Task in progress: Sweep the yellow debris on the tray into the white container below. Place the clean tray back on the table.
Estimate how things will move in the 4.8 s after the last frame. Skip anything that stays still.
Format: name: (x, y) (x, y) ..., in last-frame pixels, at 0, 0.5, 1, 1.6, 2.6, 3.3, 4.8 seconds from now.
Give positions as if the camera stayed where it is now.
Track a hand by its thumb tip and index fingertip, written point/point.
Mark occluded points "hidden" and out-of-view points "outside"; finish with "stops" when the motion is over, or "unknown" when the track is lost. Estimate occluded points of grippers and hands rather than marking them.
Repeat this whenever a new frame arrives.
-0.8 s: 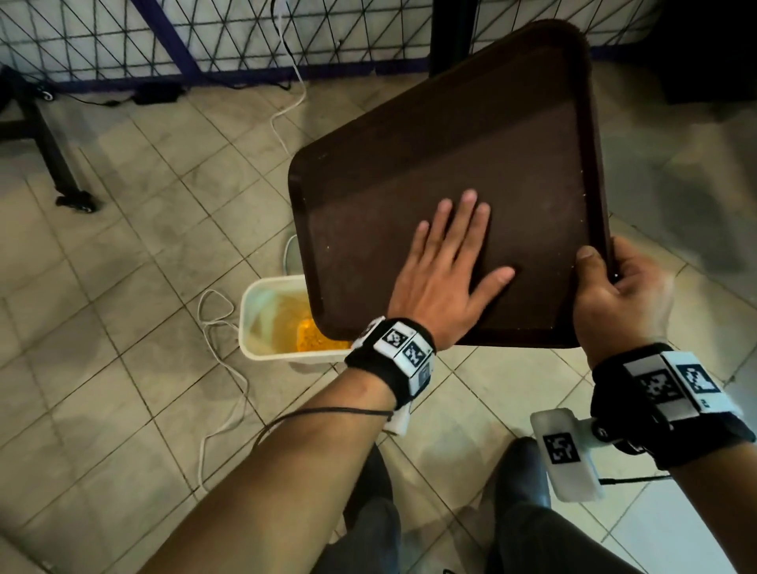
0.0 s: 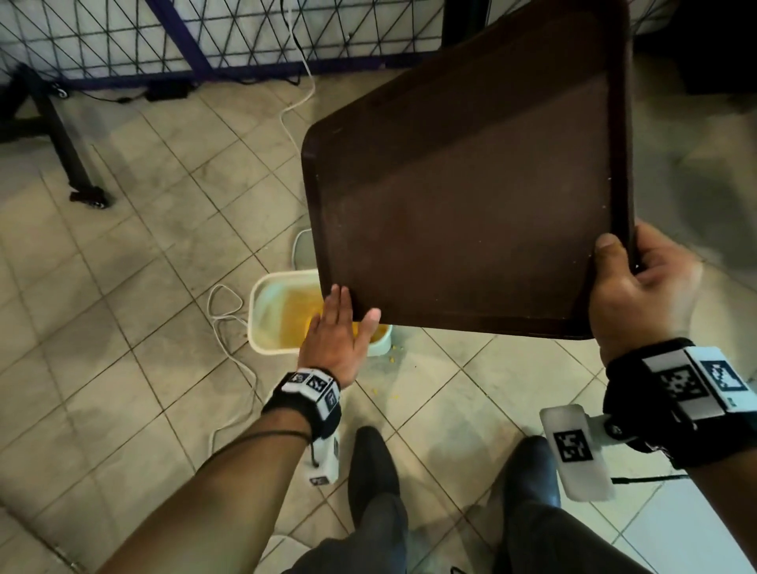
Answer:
brown plastic tray: (475, 189) (472, 191) (478, 189) (478, 191) (459, 195) (489, 187) (435, 282)
left hand: (374, 311)/(345, 288) (378, 279)/(346, 251) (364, 260)/(332, 234) (394, 289)/(361, 259) (538, 363)/(543, 302) (333, 315)/(331, 279) (272, 306)/(271, 301)
right hand: (608, 232)/(588, 225) (609, 232)/(590, 223) (620, 232)/(601, 227) (616, 231)/(595, 227) (602, 233)/(581, 228) (632, 223)/(609, 219) (595, 304)/(581, 308)

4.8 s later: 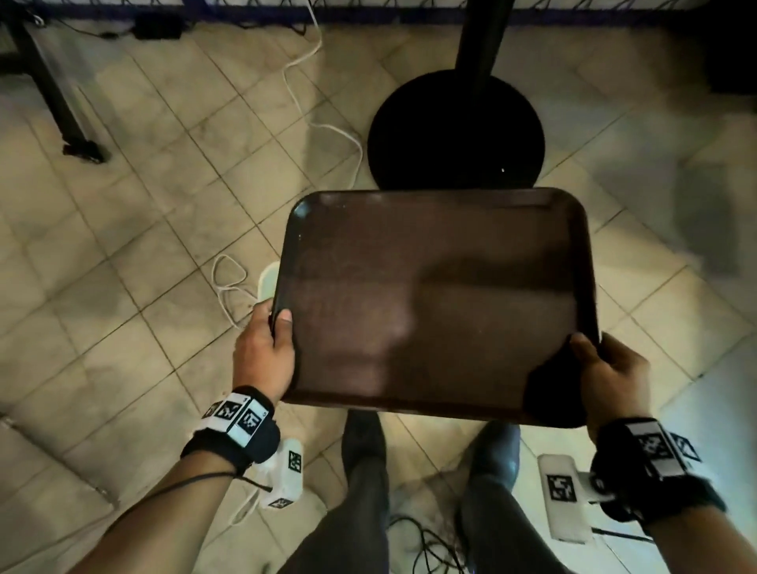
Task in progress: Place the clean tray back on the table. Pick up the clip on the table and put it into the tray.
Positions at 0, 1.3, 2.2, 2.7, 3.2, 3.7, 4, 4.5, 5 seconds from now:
brown plastic tray: (435, 302) hidden outside outside outside stops

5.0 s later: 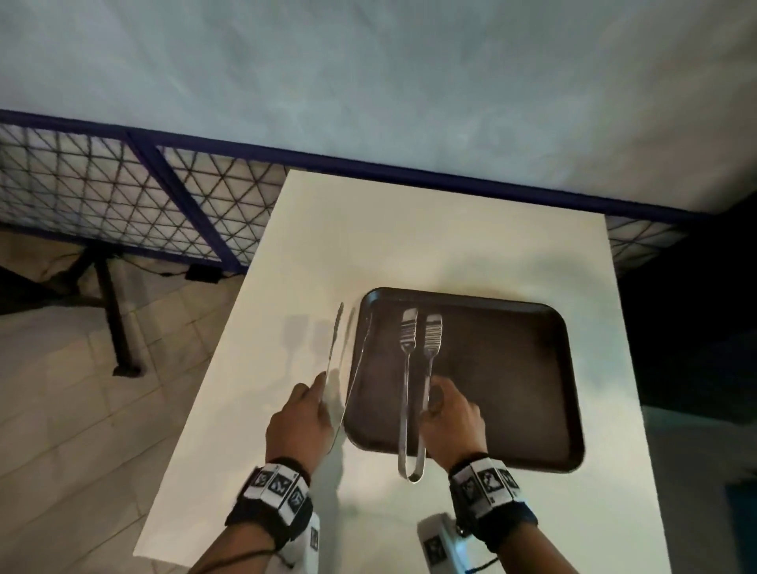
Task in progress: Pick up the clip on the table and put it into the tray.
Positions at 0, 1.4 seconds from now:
metal tongs: (342, 374) (430, 364)
metal tongs: (416, 394) (488, 372)
left hand: (323, 403)/(323, 370) (429, 385)/(417, 360)
right hand: (432, 414)/(422, 383) (506, 387)/(499, 367)

